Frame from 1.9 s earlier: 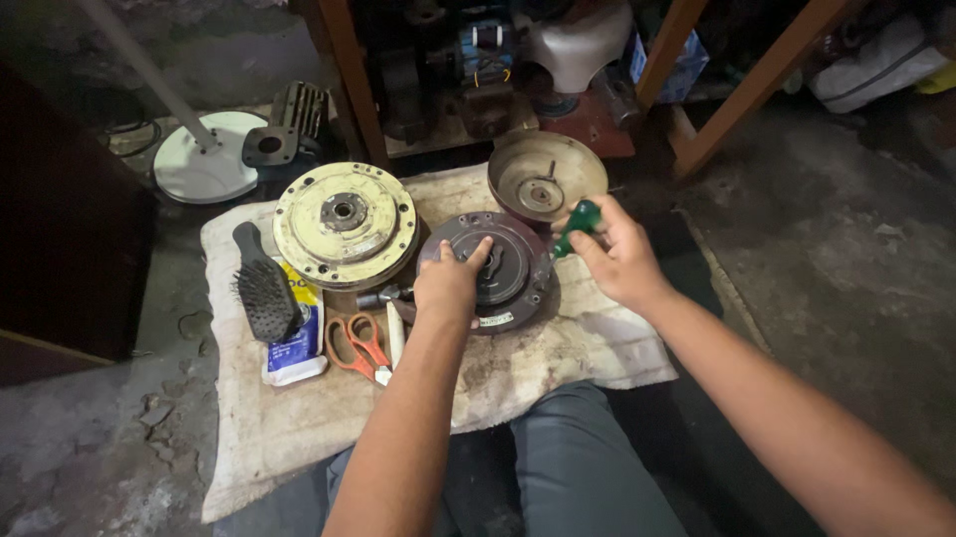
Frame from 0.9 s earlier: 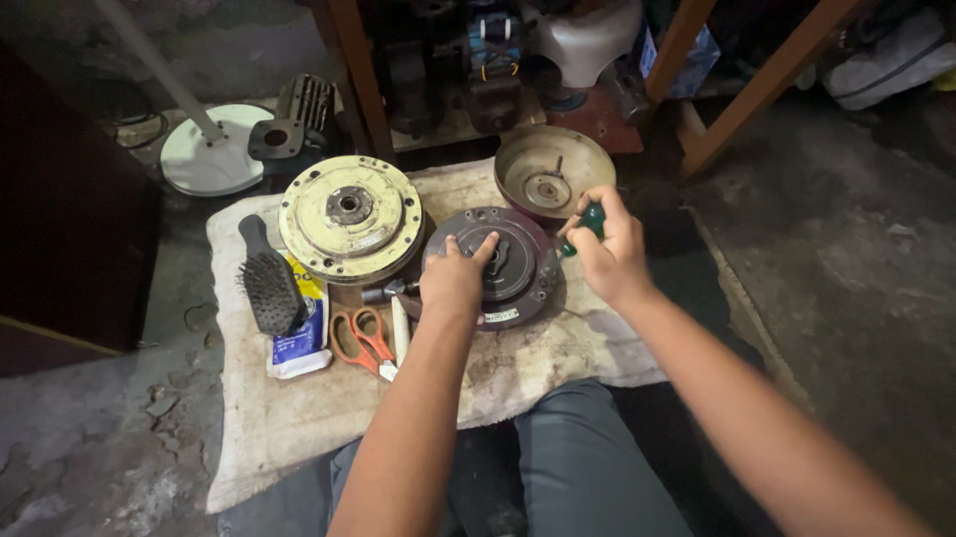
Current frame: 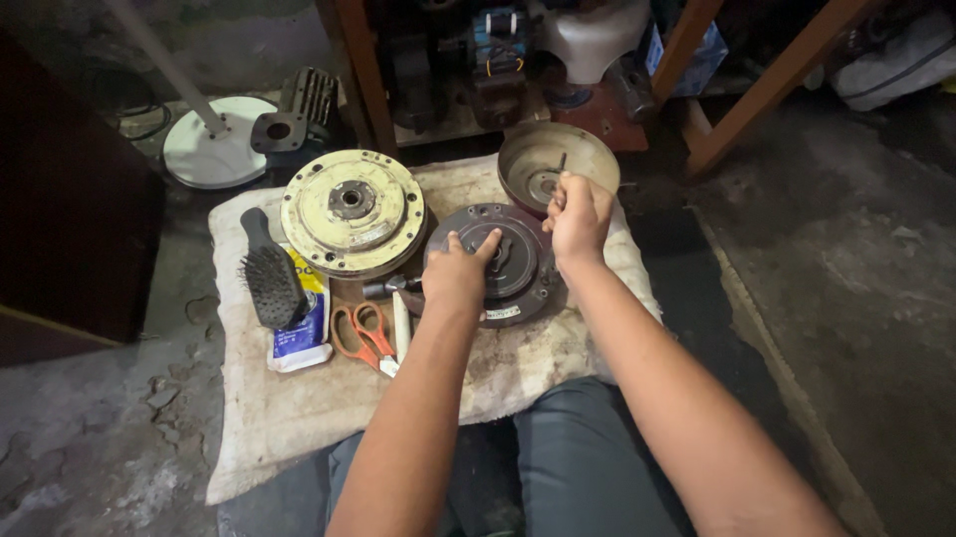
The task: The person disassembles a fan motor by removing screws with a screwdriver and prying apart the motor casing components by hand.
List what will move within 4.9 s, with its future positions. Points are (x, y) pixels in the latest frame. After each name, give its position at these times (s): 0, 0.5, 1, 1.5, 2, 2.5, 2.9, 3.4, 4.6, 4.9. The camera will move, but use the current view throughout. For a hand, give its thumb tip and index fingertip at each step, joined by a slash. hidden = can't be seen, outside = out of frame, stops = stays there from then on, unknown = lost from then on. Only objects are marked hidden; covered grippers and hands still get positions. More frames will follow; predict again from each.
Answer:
green-handled screwdriver: hidden hidden (572, 213) (560, 220) (565, 232) (578, 236) (588, 240) (587, 234) (578, 247) (574, 247)
left hand: (467, 299)/(502, 229) (466, 306)/(499, 232) (464, 302)/(501, 231) (465, 276)/(503, 230) (467, 308)/(499, 234) (465, 306)/(499, 233) (465, 307)/(500, 234) (466, 306)/(501, 231) (461, 283)/(500, 235) (463, 269)/(501, 233)
right hand: (569, 175)/(563, 199) (557, 178)/(555, 204) (579, 169)/(574, 194) (574, 151)/(561, 163) (571, 166)/(573, 198) (619, 174)/(602, 186) (625, 178)/(618, 197) (630, 173)/(616, 175) (597, 186)/(590, 203) (589, 191)/(585, 222)

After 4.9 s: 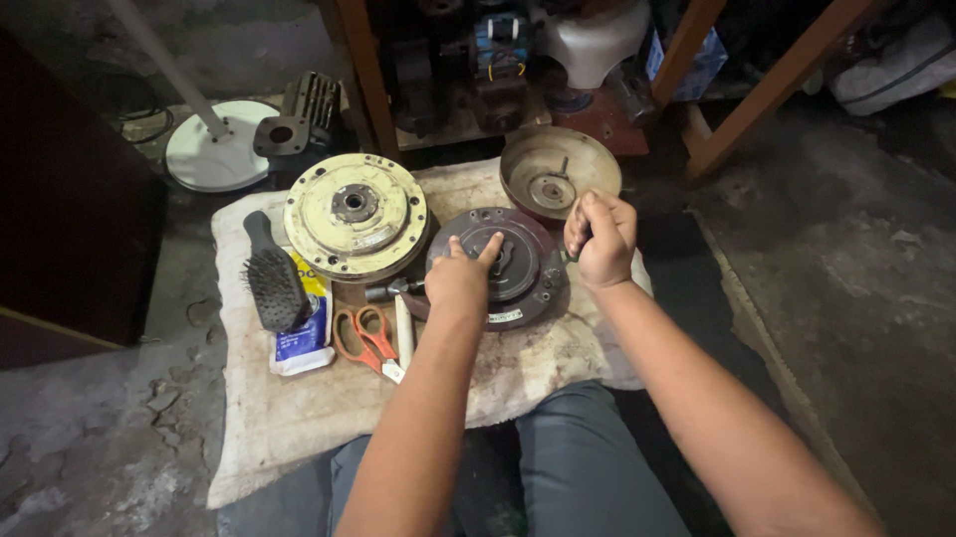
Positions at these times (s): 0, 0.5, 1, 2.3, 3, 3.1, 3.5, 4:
green-handled screwdriver: (575, 251) (583, 270) (567, 248) (571, 226) (567, 241) (567, 243) (571, 232) (567, 240)
left hand: (465, 272)/(502, 236) (463, 275)/(502, 236) (465, 271)/(501, 236) (461, 271)/(497, 231) (463, 273)/(499, 236) (463, 274)/(500, 237) (488, 259)/(505, 224) (480, 271)/(495, 233)
right hand: (590, 195)/(587, 226) (585, 238)/(595, 262) (568, 196)/(563, 218) (566, 178)/(558, 196) (588, 156)/(582, 195) (595, 161)/(588, 196) (586, 157)/(585, 192) (581, 175)/(584, 203)

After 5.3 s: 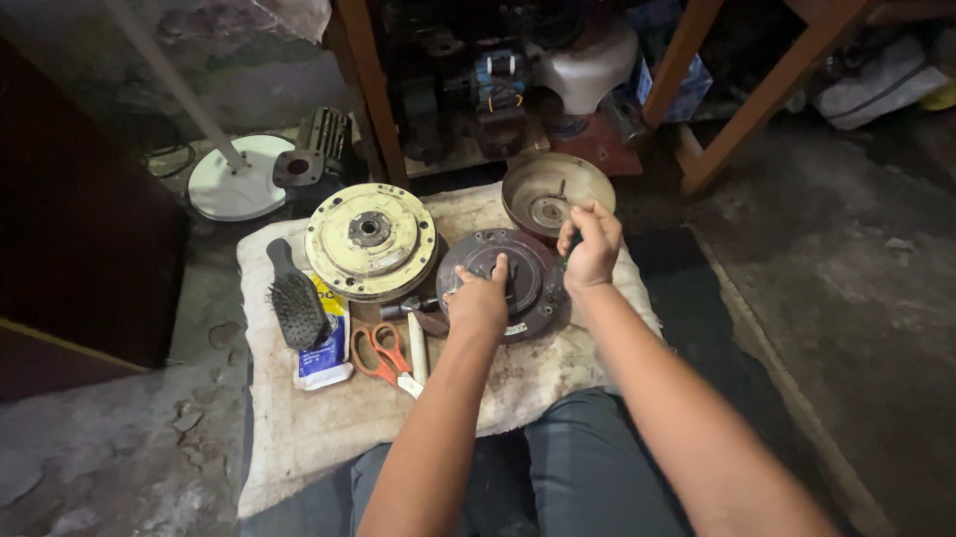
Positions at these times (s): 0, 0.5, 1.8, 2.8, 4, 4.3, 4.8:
green-handled screwdriver: (572, 249) (579, 255) (569, 270) hidden (575, 254) (572, 231) (589, 228)
left hand: (488, 292)/(501, 254) (488, 295)/(502, 256) (486, 294)/(505, 259) (482, 301)/(510, 258) (482, 296)/(509, 254) (480, 300)/(509, 253) (477, 312)/(508, 256)
right hand: (579, 209)/(575, 220) (575, 234)/(621, 244) (582, 264)/(583, 257) (590, 262)/(578, 256) (581, 204)/(573, 232) (557, 196)/(553, 212) (574, 201)/(589, 205)

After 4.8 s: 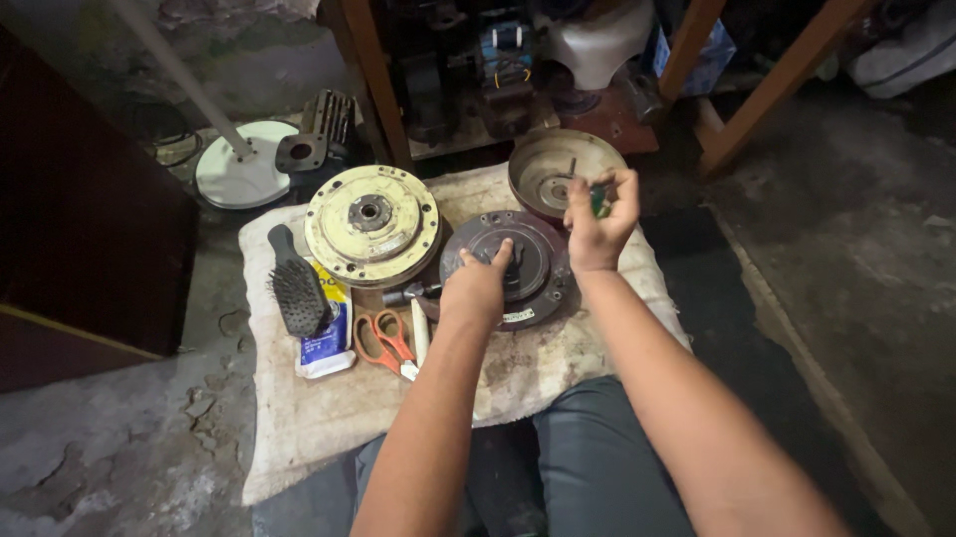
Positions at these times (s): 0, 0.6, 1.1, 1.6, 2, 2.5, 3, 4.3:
green-handled screwdriver: (595, 209) (583, 208) (568, 208) (583, 221) (534, 246) (528, 268) (598, 265) (639, 297)
left hand: (478, 298)/(511, 240) (476, 296)/(510, 238) (478, 294)/(511, 240) (481, 284)/(507, 239) (484, 284)/(507, 239) (489, 270)/(504, 235) (483, 282)/(509, 235) (479, 292)/(509, 238)
right hand: (578, 180)/(595, 184) (557, 182)/(558, 172) (596, 173)/(579, 176) (612, 179)/(609, 188) (565, 212)/(552, 217) (539, 228)/(525, 241) (596, 272)/(605, 262) (555, 286)/(566, 283)

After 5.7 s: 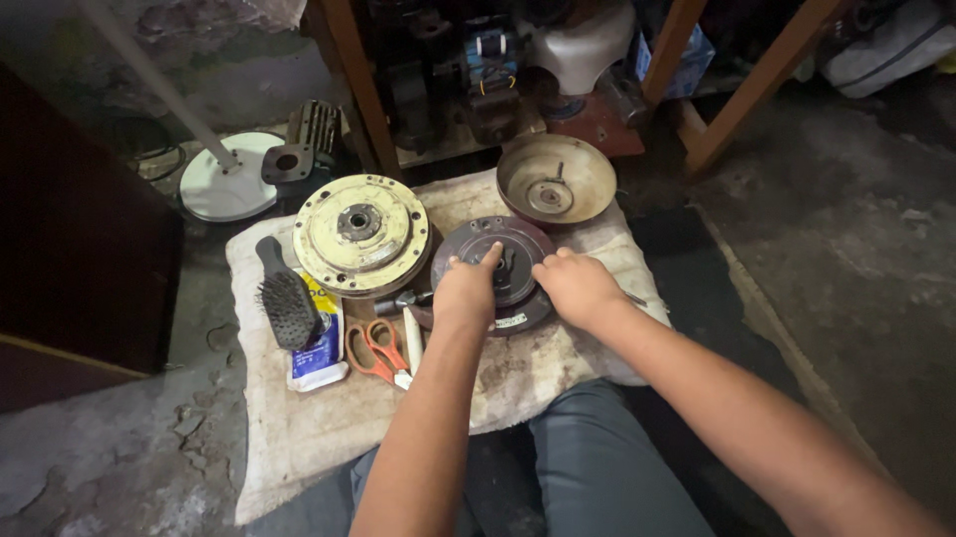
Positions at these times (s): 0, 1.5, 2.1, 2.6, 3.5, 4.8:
left hand: (477, 315)/(500, 243) (477, 322)/(488, 242) (474, 317)/(487, 244) (473, 318)/(486, 243) (468, 276)/(484, 240) (474, 272)/(487, 240)
right hand: (556, 287)/(548, 282) (549, 286)/(560, 282) (559, 290)/(556, 287) (553, 289)/(554, 271) (549, 286)/(556, 259) (549, 287)/(565, 275)

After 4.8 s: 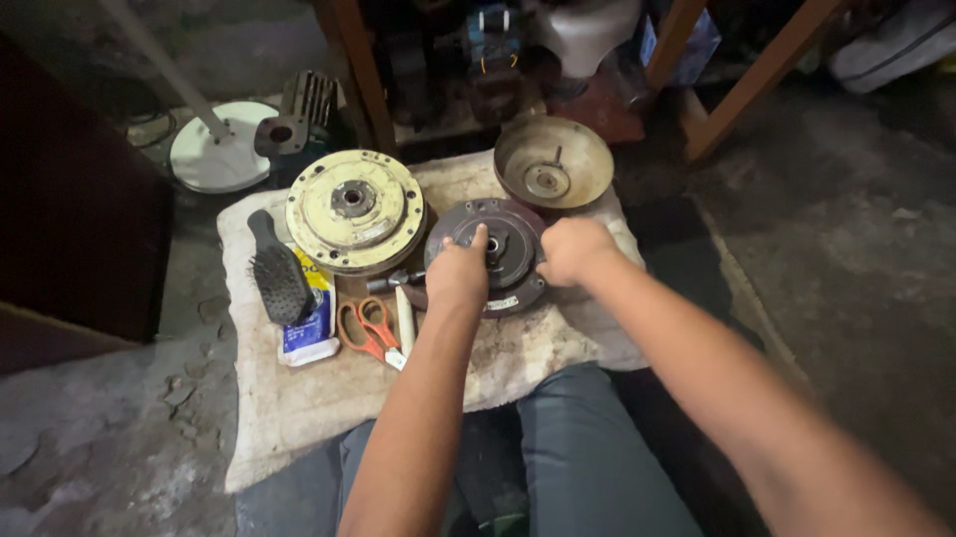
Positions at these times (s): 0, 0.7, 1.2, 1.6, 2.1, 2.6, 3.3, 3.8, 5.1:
long dark motor screw: hidden (542, 259) (540, 260) (539, 261) (538, 262) (535, 261) (537, 260) (542, 260) (549, 159)
left hand: (468, 256)/(482, 224) (467, 254)/(481, 222) (464, 260)/(480, 222) (466, 256)/(480, 224) (465, 258)/(481, 221) (464, 274)/(480, 223) (499, 278)/(482, 223) stops
right hand: (542, 273)/(559, 262) (547, 269)/(551, 260) (536, 272)/(547, 262) (542, 280)/(539, 267) (539, 273)/(552, 264) (537, 269)/(552, 264) (540, 271)/(534, 258) (541, 272)/(546, 262) (561, 217)/(564, 200)

